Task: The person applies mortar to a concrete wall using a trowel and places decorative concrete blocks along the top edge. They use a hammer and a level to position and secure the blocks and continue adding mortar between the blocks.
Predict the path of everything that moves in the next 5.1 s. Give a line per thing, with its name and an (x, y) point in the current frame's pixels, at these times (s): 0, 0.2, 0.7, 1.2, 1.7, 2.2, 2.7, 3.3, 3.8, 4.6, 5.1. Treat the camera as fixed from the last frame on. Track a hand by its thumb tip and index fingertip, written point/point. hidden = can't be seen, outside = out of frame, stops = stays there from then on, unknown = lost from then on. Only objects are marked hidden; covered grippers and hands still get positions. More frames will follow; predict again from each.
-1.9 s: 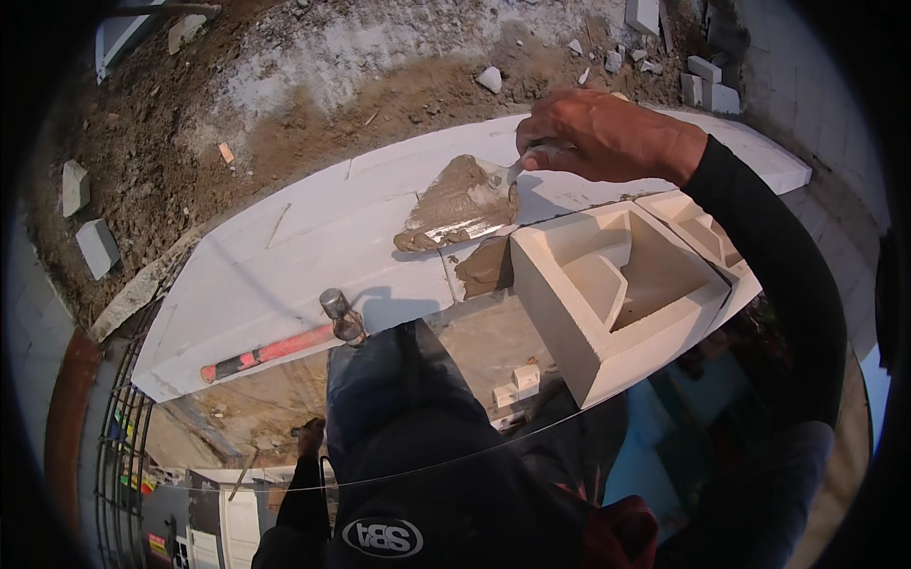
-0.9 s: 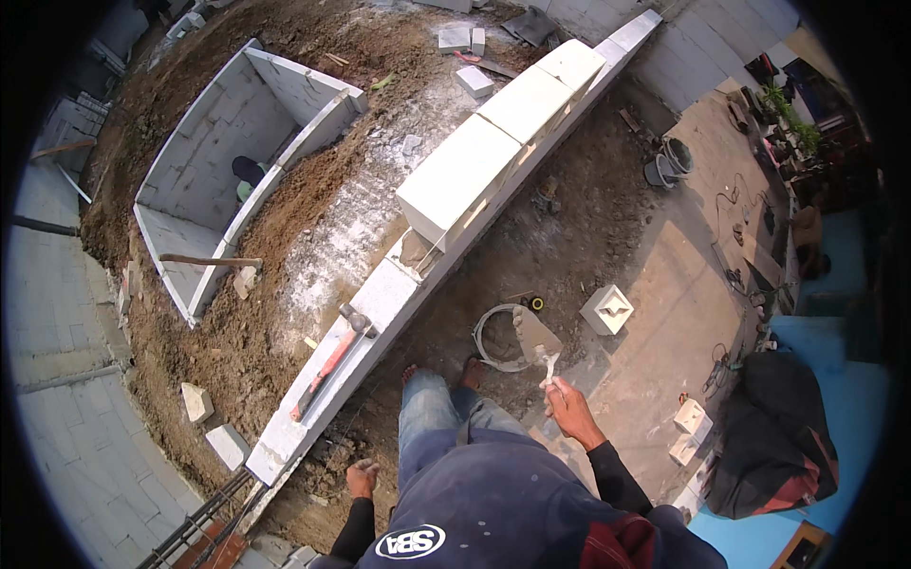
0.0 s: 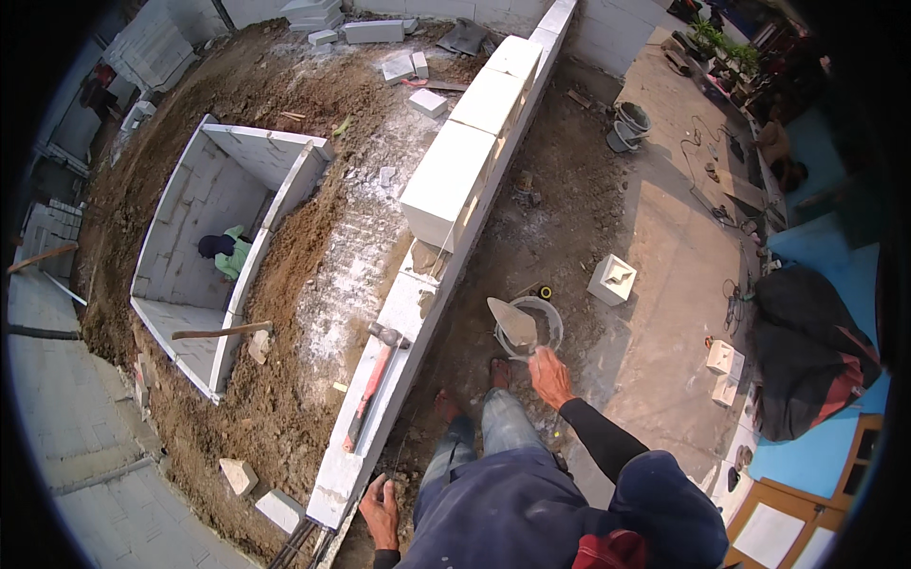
metal masonry trowel: (520, 330) (592, 271) (541, 127) (515, 116) (490, 143) (561, 334) (562, 394) (551, 354) (546, 338) (524, 352) (538, 341)
red-handled hammer: (373, 381) (373, 381) (373, 381) (373, 381) (373, 381) (373, 381) (373, 381) (369, 367) (309, 455) (287, 496) (319, 470)
left hand: (388, 483)/(383, 477) (406, 459)/(401, 453) (432, 291)/(404, 244) (465, 270)/(433, 226) (471, 382)/(448, 363) (378, 454)/(337, 438) (348, 452)/(322, 443) (343, 417)/(326, 401) (292, 492)/(277, 482) (282, 531)/(266, 521) (315, 494)/(302, 486)
right hand: (530, 359)/(536, 346) (592, 316)/(596, 306) (575, 139)/(582, 142) (544, 128)/(547, 128) (530, 148)/(533, 147) (588, 364)/(587, 374) (567, 411)/(570, 415) (558, 372)/(563, 370) (556, 351)/(560, 352) (527, 359)/(533, 356) (554, 361)/(554, 363)

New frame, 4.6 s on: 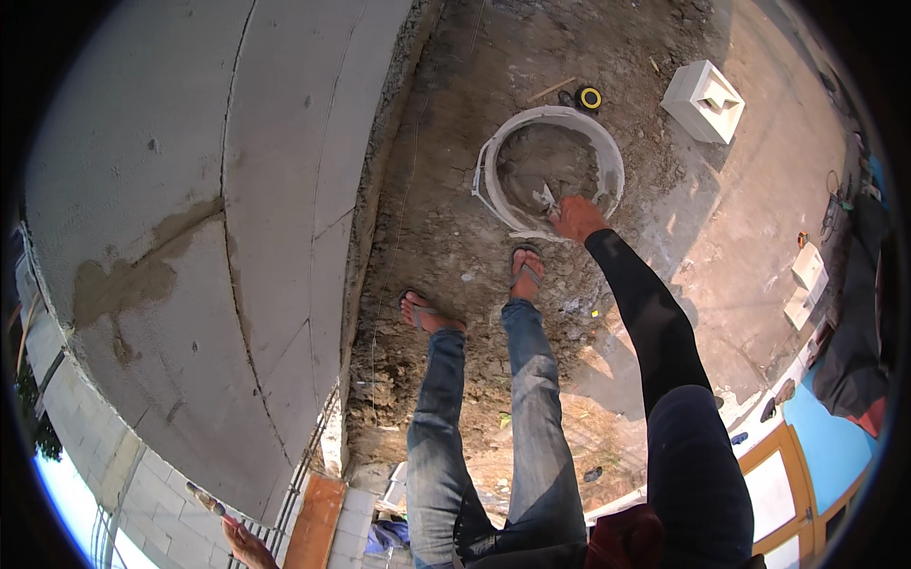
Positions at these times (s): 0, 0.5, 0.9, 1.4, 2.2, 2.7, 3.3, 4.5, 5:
metal masonry trowel: (545, 202) (560, 232) (235, 398) (106, 324) (179, 354) (103, 246) (263, 390) (555, 214) (395, 362)
red-handled hammer: (218, 511) (218, 503) (231, 508) (230, 489) (233, 491) (231, 494) (231, 487) (214, 500) (234, 497)
left hand: (237, 527)/(223, 519) (242, 500)/(230, 489) (249, 480)/(236, 469) (250, 469)/(238, 458) (249, 468)/(241, 458) (250, 473)/(241, 462) (248, 468)/(240, 456) (240, 509)/(225, 502) (255, 475)/(246, 473)
right hand: (549, 216)/(561, 208) (594, 290)/(594, 280) (323, 487)/(328, 446) (131, 376)/(162, 353) (228, 408)/(276, 386) (120, 274)/(190, 266) (358, 467)/(401, 424) (583, 244)/(591, 232) (521, 457)/(540, 397)

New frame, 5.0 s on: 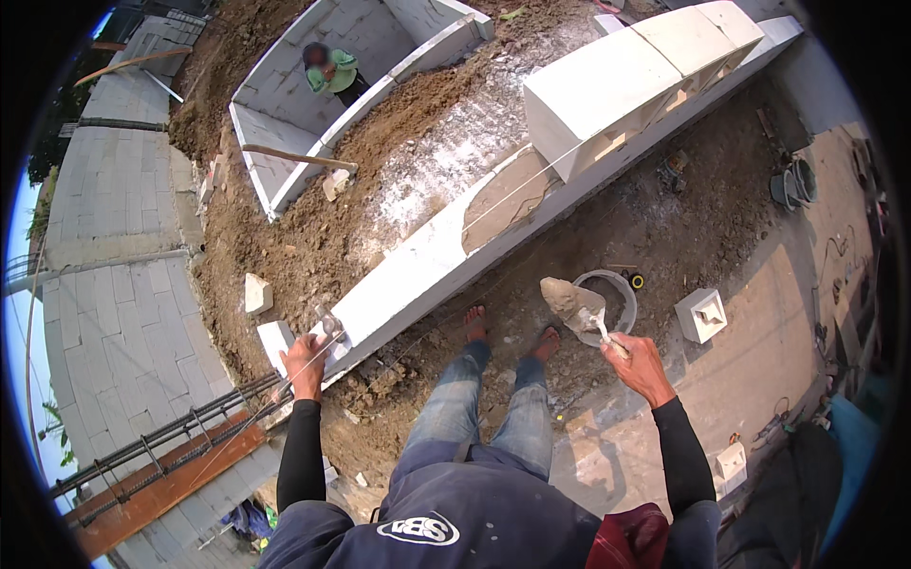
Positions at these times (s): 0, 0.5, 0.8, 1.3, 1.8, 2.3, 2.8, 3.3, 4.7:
metal masonry trowel: (581, 309) (512, 212) (514, 232) (552, 209) (471, 262) (497, 243) (554, 203) (469, 266) (514, 242)
red-handled hammer: (319, 346) (340, 338) (339, 336) (338, 335) (338, 333) (333, 337) (339, 338) (336, 336) (331, 333)
left hand: (322, 349)/(314, 343) (344, 344)/(338, 334) (342, 345)/(334, 338) (342, 347)/(334, 337) (342, 347)/(332, 337) (336, 348)/(328, 337) (343, 349)/(332, 338) (337, 348)/(330, 338) (335, 344)/(324, 333)
right hand: (605, 346)/(608, 339) (568, 238)/(564, 217) (540, 284)/(552, 273) (564, 239)/(580, 246) (494, 289)/(504, 305) (523, 288)/(527, 291) (574, 222)/(569, 243) (497, 290)/(510, 295) (536, 278)/(555, 279)

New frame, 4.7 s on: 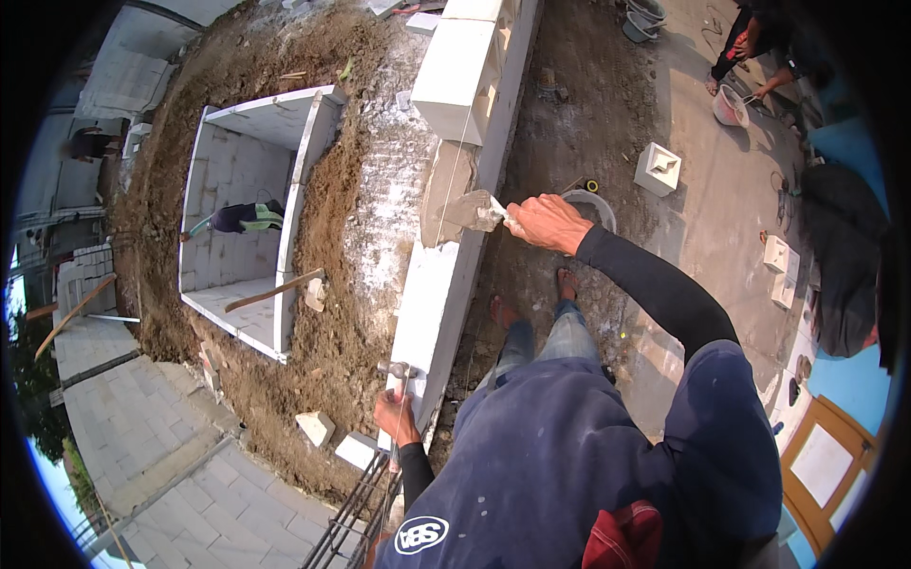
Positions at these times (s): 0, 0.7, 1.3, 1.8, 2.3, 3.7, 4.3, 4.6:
metal masonry trowel: (478, 212) (568, 229) (584, 243) (581, 250) (601, 234) (480, 128) (502, 130) (523, 123)
red-handled hammer: (399, 390) (400, 394) (358, 440) (352, 459) (382, 405) (409, 383) stops
left hand: (408, 395)/(393, 394) (410, 398)/(396, 397) (376, 442)/(349, 440) (364, 455)/(334, 447) (411, 414)/(380, 416) (439, 385)/(408, 389) stops
right hand: (512, 223)/(525, 215) (589, 256)/(594, 258) (607, 245)/(606, 240) (600, 248)/(598, 243) (615, 253)/(625, 252) (509, 154)/(527, 152) (535, 164)/(551, 160) (542, 157)/(558, 157)

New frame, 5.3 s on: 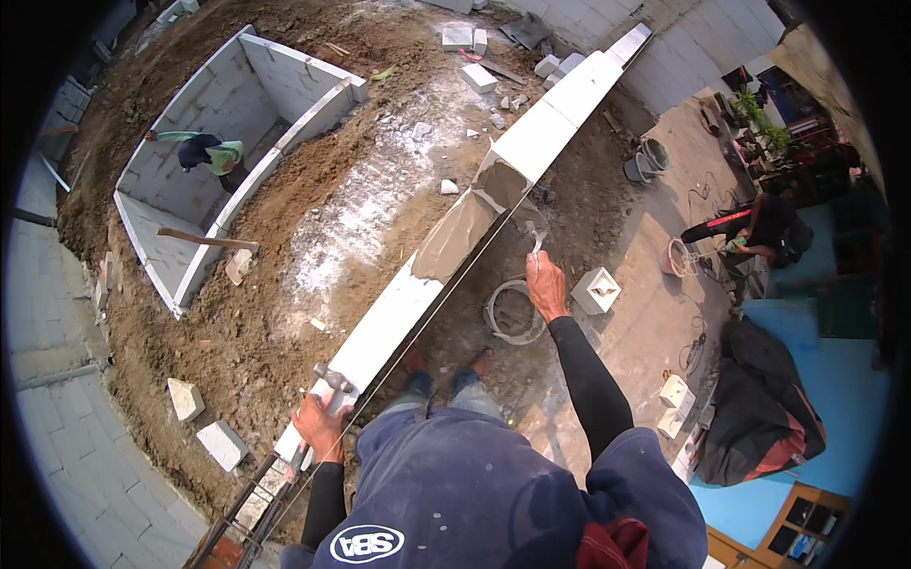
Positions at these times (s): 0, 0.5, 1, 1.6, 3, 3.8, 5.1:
metal masonry trowel: (532, 228) (510, 215) (562, 316) (504, 323) (514, 203) (557, 222) (532, 198)
red-handled hammer: (325, 398) (320, 400) (310, 403) (254, 441) (326, 399) stops
left hand: (351, 410)/(321, 403) (347, 411)/(317, 402) (334, 416)/(304, 408) (275, 448)/(245, 436) (351, 407)/(321, 399) stops
right hand: (529, 254)/(535, 261) (507, 242)/(515, 251) (566, 342)/(574, 340) (517, 330)/(519, 329) (539, 247)/(542, 255) (561, 262)/(565, 262) (530, 224)/(536, 227)

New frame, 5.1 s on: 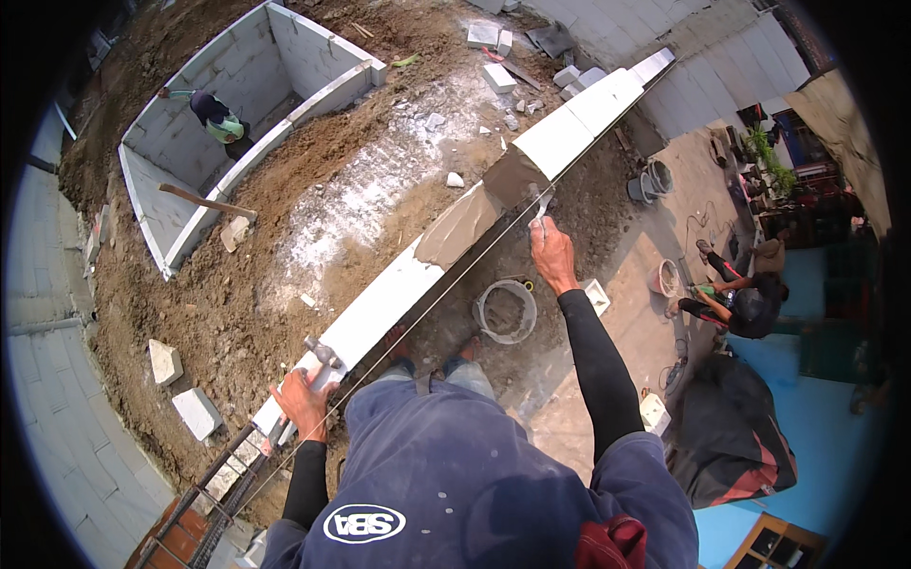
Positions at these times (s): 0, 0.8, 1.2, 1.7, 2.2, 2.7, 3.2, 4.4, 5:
metal masonry trowel: (538, 199) (520, 201) (604, 204) (541, 159) (576, 263) (539, 218) (505, 212) (522, 224) (539, 340)
left hand: (334, 388)/(304, 375) (332, 390)/(302, 376) (335, 392)/(308, 380) (331, 390)/(302, 379) (338, 389)/(310, 375) (327, 387)/(300, 375) (325, 387)/(296, 378) (323, 389)/(292, 382) (341, 408)/(328, 395)
right hand: (533, 224)/(539, 228) (517, 232)/(522, 238) (627, 241)/(628, 254) (585, 152)/(592, 152) (593, 295)/(599, 289) (532, 250)/(542, 243) (500, 239)/(512, 233) (532, 256)/(539, 244) (535, 354)/(540, 360)

